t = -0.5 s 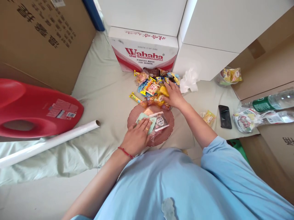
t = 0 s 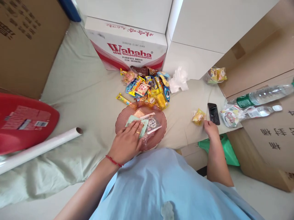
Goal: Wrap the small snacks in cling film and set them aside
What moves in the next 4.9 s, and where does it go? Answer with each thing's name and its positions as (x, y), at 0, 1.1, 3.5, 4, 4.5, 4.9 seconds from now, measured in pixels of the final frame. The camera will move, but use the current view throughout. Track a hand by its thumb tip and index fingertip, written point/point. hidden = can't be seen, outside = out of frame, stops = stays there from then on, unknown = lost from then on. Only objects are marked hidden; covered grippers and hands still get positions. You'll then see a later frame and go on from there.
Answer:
clear cling film sheet: hidden hidden hidden (161, 129) (157, 130) (154, 128)
left hand: (142, 137)/(144, 124) (136, 144)/(142, 133) (107, 157)/(110, 152) (161, 138)/(156, 133) (146, 134)/(145, 134) (148, 137)/(147, 136)
right hand: (205, 118)/(204, 124) (144, 109)/(142, 108) unknown

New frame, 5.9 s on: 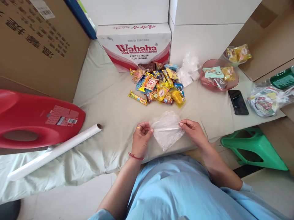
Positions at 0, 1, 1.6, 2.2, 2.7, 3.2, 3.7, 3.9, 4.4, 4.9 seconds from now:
clear cling film sheet: (167, 130) (167, 123) (149, 123) (155, 125) (157, 130) (154, 131) (159, 128) (159, 127) (157, 134) (168, 131)
left hand: (154, 129)/(149, 126) (169, 134)/(172, 135) (151, 134)/(148, 137) (122, 141)/(113, 143) (149, 138)/(152, 138) (156, 138)/(158, 140) (166, 133)/(168, 134) (163, 134)/(168, 135) (128, 136)/(123, 134) (148, 137)/(150, 128)
right hand: (180, 124)/(179, 126) (171, 134)/(171, 124) (176, 133)/(174, 129) (185, 134)/(184, 135) (181, 117)/(179, 117) (164, 120)/(165, 121) (171, 129)/(170, 127) (167, 127)/(168, 128) (181, 122)/(183, 126) (189, 117)/(189, 118)

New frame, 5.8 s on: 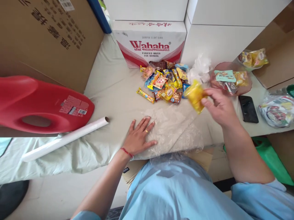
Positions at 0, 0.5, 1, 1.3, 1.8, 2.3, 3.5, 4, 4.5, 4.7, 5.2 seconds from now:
clear cling film sheet: (173, 134) (173, 134) (173, 134) (168, 131) (170, 125) (164, 125) (171, 131) (180, 130) (182, 130) (182, 131) (177, 127)
yellow snack packet: (195, 96) (166, 130) (168, 129) (168, 129) (168, 129) (170, 128) (167, 130) (170, 128) stops
left hand: (156, 142)/(154, 123) (153, 142)/(149, 123) (142, 152)/(152, 142) (151, 158)/(155, 154) (137, 129)/(133, 125) (165, 136)/(172, 127) (153, 130)/(148, 127) (167, 134)/(173, 130) (169, 142)/(175, 126) (170, 142)/(174, 126) (171, 138)/(174, 127)
right hand: (201, 100)/(198, 96) (169, 135)/(164, 125) (183, 139)/(177, 130) (194, 150)/(188, 141) (187, 116)/(185, 113) (160, 111)/(158, 105) (168, 139)/(162, 137) (172, 143)/(165, 140) (189, 143)/(184, 139) (193, 124)/(195, 117) (182, 125)/(183, 126)

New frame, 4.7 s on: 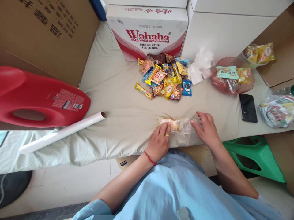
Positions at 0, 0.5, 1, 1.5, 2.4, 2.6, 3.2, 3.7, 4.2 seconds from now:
clear cling film sheet: (179, 129) (174, 125) (166, 123) (162, 126) (243, 61) (228, 65) (231, 67) stops
yellow snack packet: (169, 125) (168, 125) (166, 123) (163, 126) (243, 61) (228, 65) (231, 67) stops
clear cling film sheet: hidden hidden hidden hidden hidden hidden (197, 76) (196, 103) (173, 126)
left hand: (167, 139)/(171, 123) (168, 135)/(172, 124) (153, 145)/(160, 142) (158, 136)/(159, 126) (123, 138)/(121, 153) (125, 138)/(124, 152) (129, 143)/(133, 142) (139, 140)/(140, 139) (170, 130)/(173, 130)
right hand: (191, 122)/(194, 115) (179, 122)/(181, 123) (158, 134)/(160, 121) (171, 123)/(168, 118) (254, 53)/(252, 52) (237, 57)/(237, 63) (201, 76)/(204, 74) (193, 111)/(194, 109) (174, 130)/(173, 133)

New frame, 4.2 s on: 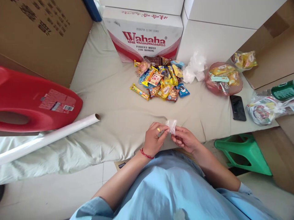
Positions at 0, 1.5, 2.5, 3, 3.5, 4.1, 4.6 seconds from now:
clear cling film sheet: (171, 126) (165, 132) (168, 126) (169, 124) (171, 124) (159, 122) (163, 126)
left hand: (168, 130)/(171, 130) (153, 128)/(151, 127) (168, 135)/(169, 135) (174, 138)/(175, 135) (173, 137)/(174, 136) (125, 128)/(124, 129) (154, 136)/(147, 123)
right hand: (172, 130)/(171, 134) (177, 124)/(177, 129) (174, 129)/(176, 126) (176, 130)/(175, 125) (177, 131)/(177, 124) (188, 125)/(188, 123) (184, 127)/(183, 124)

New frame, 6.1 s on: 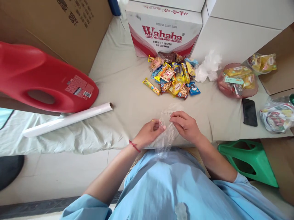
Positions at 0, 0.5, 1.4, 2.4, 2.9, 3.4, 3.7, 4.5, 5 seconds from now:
clear cling film sheet: (166, 131) (172, 123) (175, 121) (172, 121) (172, 121) (170, 121) (172, 116) (169, 112) (166, 116)
yellow snack packet: (177, 87) (177, 87) (177, 87) (171, 120) (179, 114) (171, 120) (171, 120) (174, 118) (168, 119)
left hand: (165, 125)/(163, 127) (148, 113)/(146, 120) (158, 131)/(158, 118) (159, 132)/(159, 117) (153, 138)/(152, 123) (147, 149)/(152, 140) (145, 130)/(148, 131) (169, 127)/(176, 121) (166, 127)/(173, 123)
right hand: (173, 122)/(168, 123) (197, 115)/(197, 119) (203, 99)/(197, 100) (175, 127)/(173, 118) (181, 118)/(177, 110) (185, 147)/(182, 131) (194, 134)/(188, 133) (169, 100)/(167, 92) (172, 119)/(169, 119)

